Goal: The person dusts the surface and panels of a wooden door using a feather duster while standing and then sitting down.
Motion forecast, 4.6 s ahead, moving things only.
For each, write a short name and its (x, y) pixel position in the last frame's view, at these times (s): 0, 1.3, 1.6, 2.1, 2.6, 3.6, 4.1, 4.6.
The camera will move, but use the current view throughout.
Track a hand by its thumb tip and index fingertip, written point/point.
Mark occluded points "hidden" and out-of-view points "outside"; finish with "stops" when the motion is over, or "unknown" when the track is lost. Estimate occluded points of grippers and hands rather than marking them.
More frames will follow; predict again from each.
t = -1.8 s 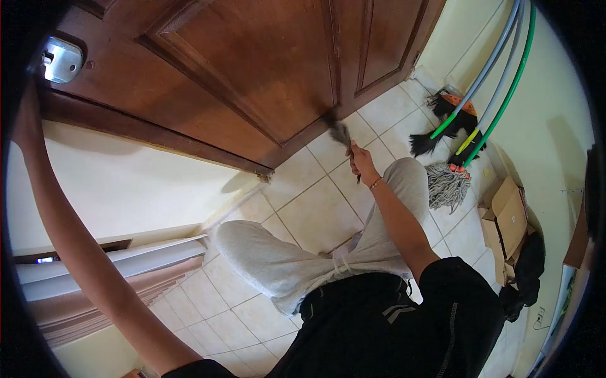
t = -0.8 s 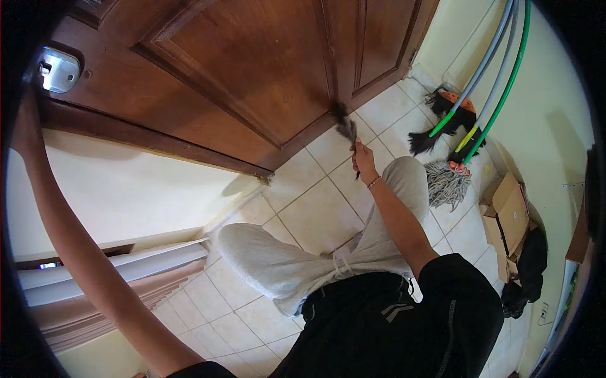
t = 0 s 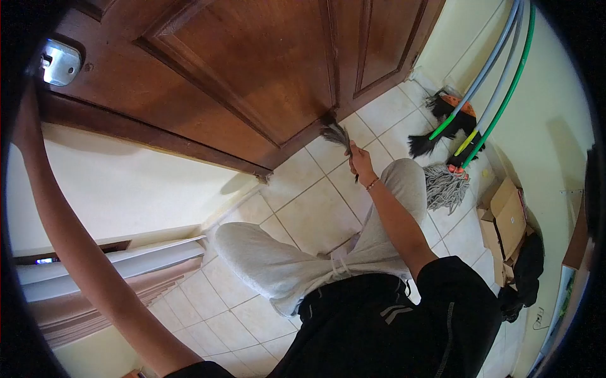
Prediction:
feather duster: (340, 136) (333, 145) (340, 137) (338, 140) (311, 158) (307, 162) (305, 164) (309, 160)
right hand: (355, 140)/(348, 154) (347, 147)/(342, 162) (350, 145)/(345, 160) (343, 150)/(339, 165) (328, 161)/(324, 177) unknown

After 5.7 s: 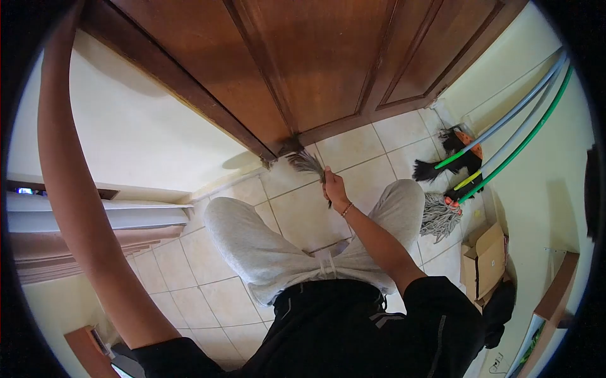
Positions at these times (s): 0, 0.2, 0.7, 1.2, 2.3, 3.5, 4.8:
feather duster: (310, 163) (310, 163) (318, 158) (312, 159) (309, 158) (307, 155) (300, 148)
right hand: (331, 166)/(325, 183) (331, 166)/(325, 181) (329, 166)/(323, 182) (322, 170)/(319, 185) (319, 173)/(316, 188) (315, 168)/(311, 184) (312, 167)/(307, 182)

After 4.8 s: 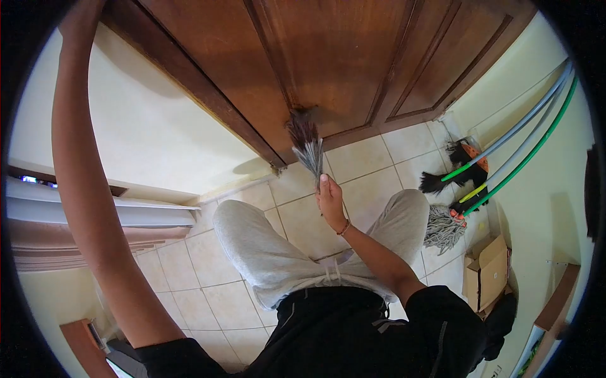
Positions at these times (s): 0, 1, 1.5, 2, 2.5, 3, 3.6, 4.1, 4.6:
feather duster: (312, 156) (311, 154) (310, 145) (303, 135) (301, 124) (298, 106) (297, 70) (320, 46) (345, 30)
right hand: (323, 175)/(318, 190) (323, 172)/(316, 187) (324, 167)/(315, 182) (320, 163)/(310, 176) (321, 159)/(299, 156) (318, 151)/(295, 147) (321, 123)/(293, 118) (334, 98)/(297, 100) (375, 80)/(339, 83)

